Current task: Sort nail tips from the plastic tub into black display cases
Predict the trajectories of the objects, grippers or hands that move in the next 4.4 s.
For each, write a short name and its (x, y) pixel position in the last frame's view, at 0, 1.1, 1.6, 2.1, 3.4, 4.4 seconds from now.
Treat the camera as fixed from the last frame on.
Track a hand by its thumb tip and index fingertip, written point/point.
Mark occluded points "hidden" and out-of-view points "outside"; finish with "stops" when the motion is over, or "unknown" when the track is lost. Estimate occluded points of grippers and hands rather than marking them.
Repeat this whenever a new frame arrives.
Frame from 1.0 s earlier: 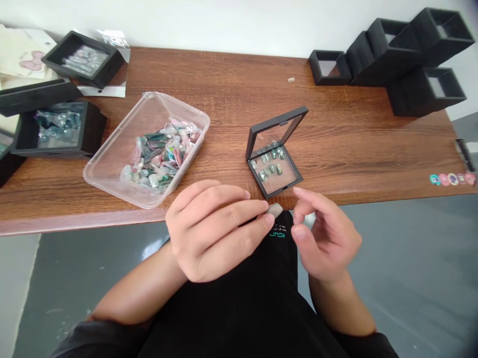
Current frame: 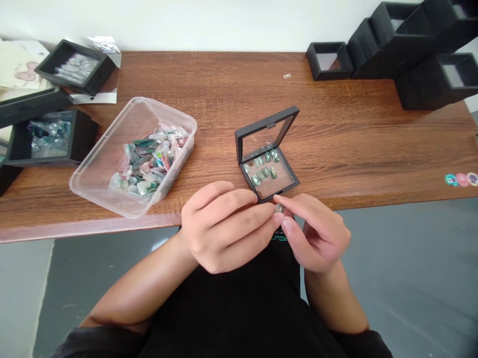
black display case with green nail tips: (267, 164) (267, 164) (267, 164) (267, 164) (269, 172) (272, 183)
green nail tip: (279, 209) (278, 198) (285, 169) (277, 168) (280, 181) hidden
left hand: (267, 221)/(278, 222) (279, 217)/(271, 221) (265, 213)/(271, 211) (262, 213)/(267, 210) (274, 212)/(238, 136) (270, 212)/(275, 179)
right hand: (281, 220)/(275, 198) (280, 212)/(276, 196) (291, 182)/(286, 171) (283, 178)/(276, 168) (293, 167)/(296, 133) (286, 208)/(285, 206)

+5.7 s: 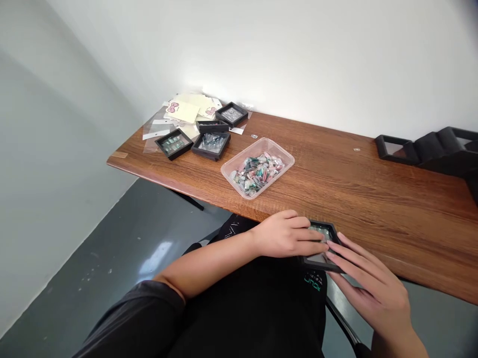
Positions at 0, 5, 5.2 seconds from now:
black display case with green nail tips: (321, 246) hidden (340, 270)

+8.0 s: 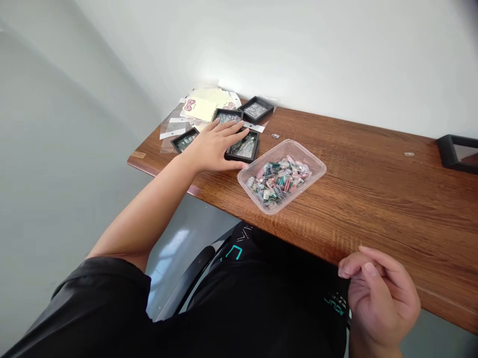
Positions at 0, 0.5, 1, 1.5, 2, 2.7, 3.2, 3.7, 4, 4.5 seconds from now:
black display case with green nail tips: (241, 145) (241, 144) (223, 138) (225, 137) (223, 128) stops
left hand: (250, 164)/(249, 131) (244, 168)/(251, 135) (230, 156)/(230, 127) (231, 155)/(234, 124) (233, 165)/(233, 123) (296, 193)/(297, 178) (349, 237)/(374, 225) (373, 273)/(400, 260) (368, 270)/(398, 259) (385, 254)/(421, 238)
right hand: (364, 266)/(359, 250) (358, 266)/(352, 252) (352, 265)/(345, 253) (344, 267)/(342, 255) (353, 267)/(375, 247) (346, 259)/(373, 233) outside outside outside unknown

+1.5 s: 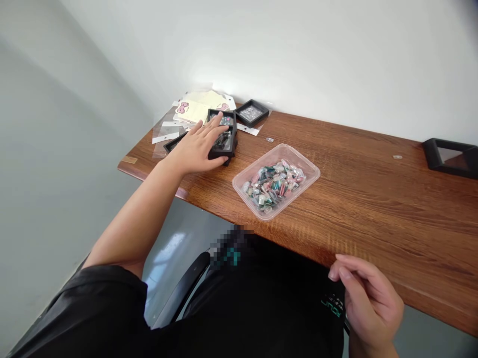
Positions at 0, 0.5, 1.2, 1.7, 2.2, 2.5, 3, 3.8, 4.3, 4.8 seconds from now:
left hand: (226, 160)/(228, 129) (228, 171)/(227, 129) (291, 198)/(292, 182) (343, 241)/(367, 228) (367, 275)/(392, 262) (362, 272)/(390, 260) (378, 257)/(411, 240) unknown
right hand: (340, 271)/(337, 259) (348, 271)/(368, 251) (341, 264)/(366, 237) outside outside outside outside unknown

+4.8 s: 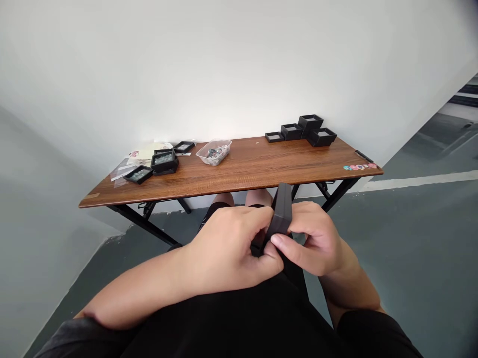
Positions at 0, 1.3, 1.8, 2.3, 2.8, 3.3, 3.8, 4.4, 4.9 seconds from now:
empty black display case: (280, 216) (257, 203) (260, 208) (272, 214) (248, 222) (243, 211) (252, 191) (255, 167) (234, 156)
left hand: (267, 243)/(263, 243) (262, 239)/(255, 236) (258, 249)/(254, 246) (248, 256)/(233, 248) (251, 219)/(251, 214) (240, 211)/(244, 209) (244, 212)/(256, 219) (236, 199)/(246, 191) (238, 190)/(246, 177)
right hand: (271, 239)/(280, 252) (268, 229)/(265, 233) (266, 239)/(266, 241) (323, 206)/(317, 214) (267, 212)/(276, 215) (250, 206)/(251, 199) (263, 186)/(265, 179) (264, 168)/(266, 164) (249, 152)/(247, 152)

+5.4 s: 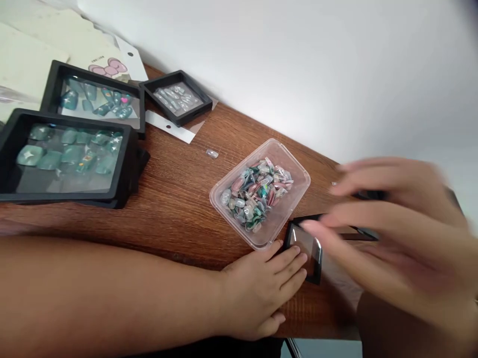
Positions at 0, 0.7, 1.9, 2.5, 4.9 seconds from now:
pink-purple nail tip: hidden (262, 205) (275, 201) (277, 196) (299, 254)
left hand: (290, 313)/(305, 271) (288, 313)/(306, 274) (288, 317)/(309, 279) (288, 318)/(309, 279) (275, 346)/(303, 315)

